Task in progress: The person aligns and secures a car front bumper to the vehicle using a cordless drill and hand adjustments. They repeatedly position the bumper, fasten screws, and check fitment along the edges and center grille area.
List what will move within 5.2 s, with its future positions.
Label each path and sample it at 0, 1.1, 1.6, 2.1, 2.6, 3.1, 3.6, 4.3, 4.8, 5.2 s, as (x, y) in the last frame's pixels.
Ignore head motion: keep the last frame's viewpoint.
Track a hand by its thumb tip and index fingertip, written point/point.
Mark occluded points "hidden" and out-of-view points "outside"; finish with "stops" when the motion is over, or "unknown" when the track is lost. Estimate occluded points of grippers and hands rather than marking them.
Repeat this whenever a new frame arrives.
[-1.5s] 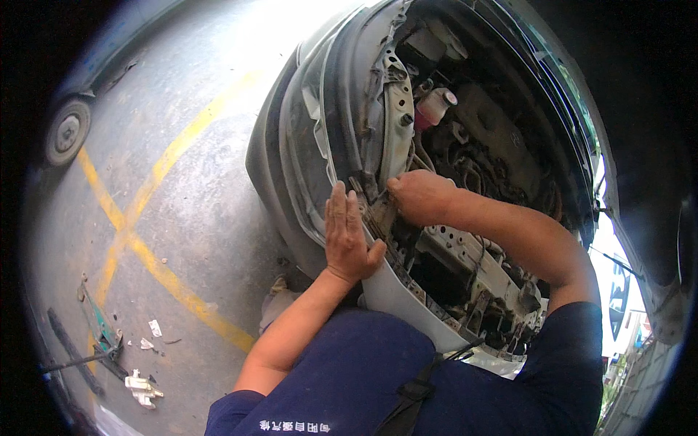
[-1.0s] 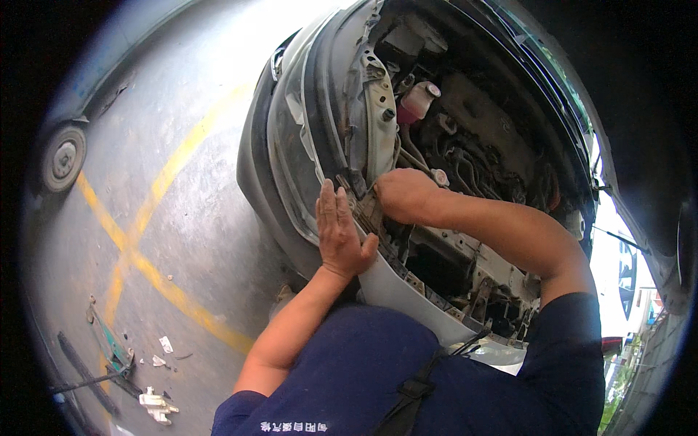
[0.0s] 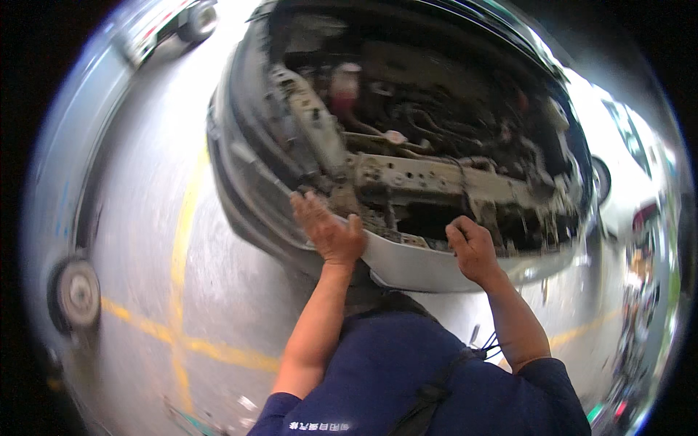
teal cordless impact driver with long socket extension: hidden (547, 221) (547, 221) (547, 221) (547, 221) (547, 221) (535, 219) (596, 213) (618, 233) (620, 260)
left hand: (351, 212)/(304, 194) (521, 317)/(530, 303) (554, 319)/(559, 313) (577, 290)/(575, 287) (573, 232)/(569, 230) (548, 227)/(543, 228) (536, 224)/(531, 225) (597, 223)/(596, 221) (606, 240)/(603, 233) (613, 294)/(613, 291)
right hand: (446, 229)/(449, 238) (402, 420)/(393, 421) (488, 386)/(482, 387) (527, 352)/(524, 353) (577, 276)/(576, 277) (588, 264)/(589, 265) (592, 256)/(592, 256) (595, 222)/(587, 216) (614, 240)/(611, 237) (615, 262)/(613, 263)

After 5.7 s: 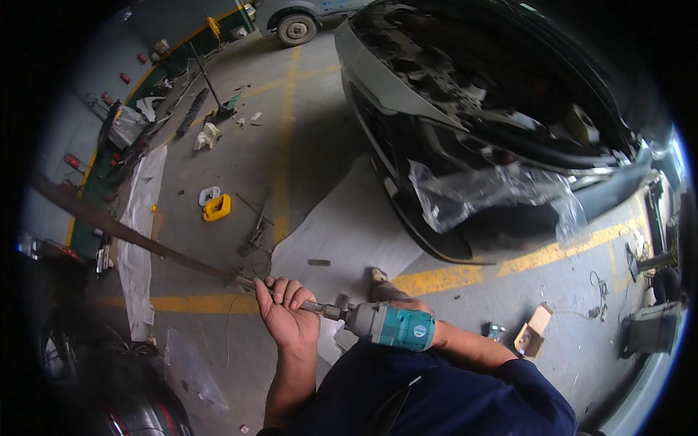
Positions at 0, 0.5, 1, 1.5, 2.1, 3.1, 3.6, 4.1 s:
teal cordless impact driver with long socket extension: (393, 326) (312, 139) (285, 55) (337, 27) (334, 13) (361, 3) outside outside
left hand: (254, 278)/(268, 284) (228, 139)/(235, 136) (253, 51)/(260, 50) (314, 44)/(318, 53) (354, 59)/(364, 67) (363, 13)/(368, 12) (372, 15)/(378, 15) (373, 17)/(378, 17)
right hand: (384, 340)/(372, 320) (317, 183)/(310, 165) (294, 93)/(301, 83) (325, 30)/(340, 27) (325, 12)/(344, 8) (346, 5)/(365, 5) outside outside

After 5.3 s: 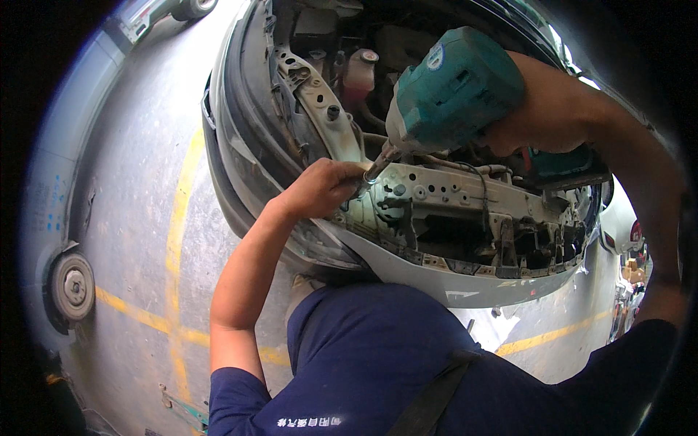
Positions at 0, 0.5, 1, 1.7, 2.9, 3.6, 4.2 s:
teal cordless impact driver with long socket extension: (456, 93) (485, 103) (487, 111) (455, 98) hidden hidden hidden
left hand: (351, 189)/(364, 179) (370, 251)/(369, 234) (370, 265)/(365, 240) (390, 260)/(375, 236) (395, 263)/(374, 243) (388, 264)/(378, 223) (386, 257)/(377, 217)
right hand: (490, 155)/(434, 93) (522, 194)/(482, 122) (534, 216)/(508, 145) (470, 148)/(432, 78) unknown

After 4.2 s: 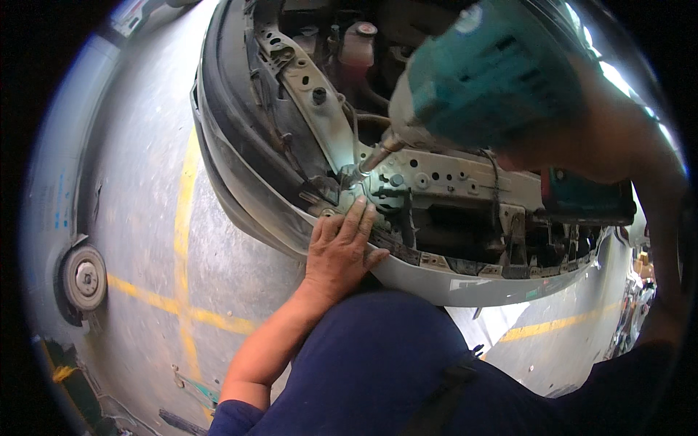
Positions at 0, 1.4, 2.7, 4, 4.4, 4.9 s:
teal cordless impact driver with long socket extension: hidden hidden hidden (495, 123) (542, 171) (565, 165)
left hand: (383, 252)/(372, 209) (396, 236)/(405, 216) (410, 275)/(413, 235) (420, 284)/(420, 231) (423, 282)/(423, 233) (416, 260)/(425, 236)

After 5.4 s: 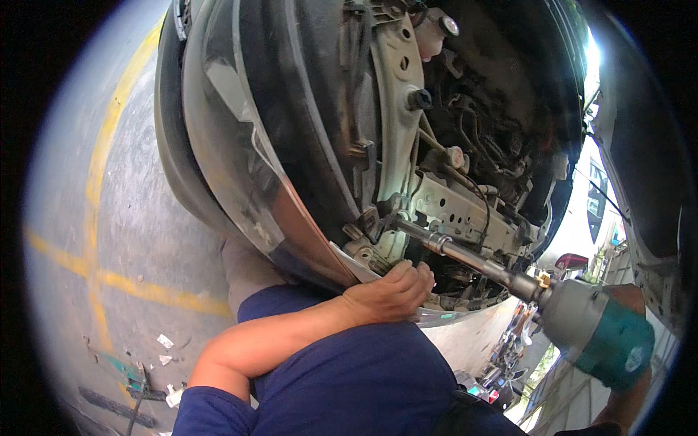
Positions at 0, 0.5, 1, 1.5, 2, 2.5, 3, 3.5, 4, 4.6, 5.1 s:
teal cordless impact driver with long socket extension: (598, 332) (594, 305) (585, 293) (577, 264) (603, 205) (522, 356) (433, 409) (386, 409) (347, 405) (306, 396) (303, 382)
left hand: (414, 295)/(427, 274) (412, 295)/(426, 271) (412, 312)/(427, 270) (407, 302)/(426, 282) (445, 233)/(450, 209) (438, 338)/(449, 310) (316, 262)/(292, 266) (271, 226)/(261, 204) (266, 231)/(262, 199) (234, 109)/(231, 77) (218, 216)/(220, 191)
right hand: (570, 317)/(573, 269) (569, 307)/(570, 266) (571, 288)/(569, 250) (559, 284)/(561, 234) (557, 269)/(577, 205) (528, 365)/(542, 329) (427, 411)/(445, 392) (384, 409)/(391, 401) (345, 404)/(350, 397) (307, 394)/(312, 388) (300, 376)/(304, 375)

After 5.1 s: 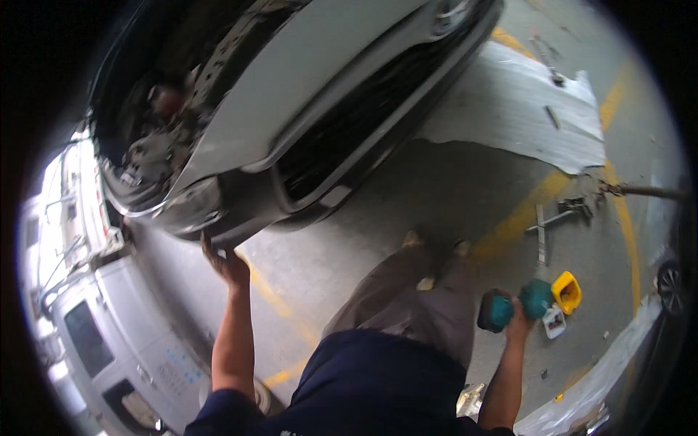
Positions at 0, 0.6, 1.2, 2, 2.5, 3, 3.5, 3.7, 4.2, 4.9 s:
teal cordless impact driver with long socket extension: (526, 303) (485, 259) (475, 283) (475, 283) (475, 283) (475, 283) (475, 283) (475, 283) (475, 283) hidden
car front bumper with grille: (349, 125) (349, 125) (349, 125) (349, 125) (233, 227) (191, 227) (181, 222) (178, 225) (161, 232) (156, 224)
left hand: (225, 241)/(206, 233) (371, 292)/(371, 272) (356, 333)/(343, 320) (240, 304)/(249, 303) (189, 229)/(199, 224) (174, 213)/(189, 198) (160, 198)/(174, 189) (166, 199)/(176, 192) (166, 191)/(169, 193) (162, 196)/(172, 187)
right hand: (513, 298)/(524, 292) (482, 263)/(488, 258) (454, 269)/(456, 262) (319, 188)/(336, 192) (295, 213)/(287, 207) (284, 228)/(292, 214) (273, 222)/(281, 215) (275, 224)/(282, 217) (316, 246)/(334, 247) (160, 257)/(162, 251)

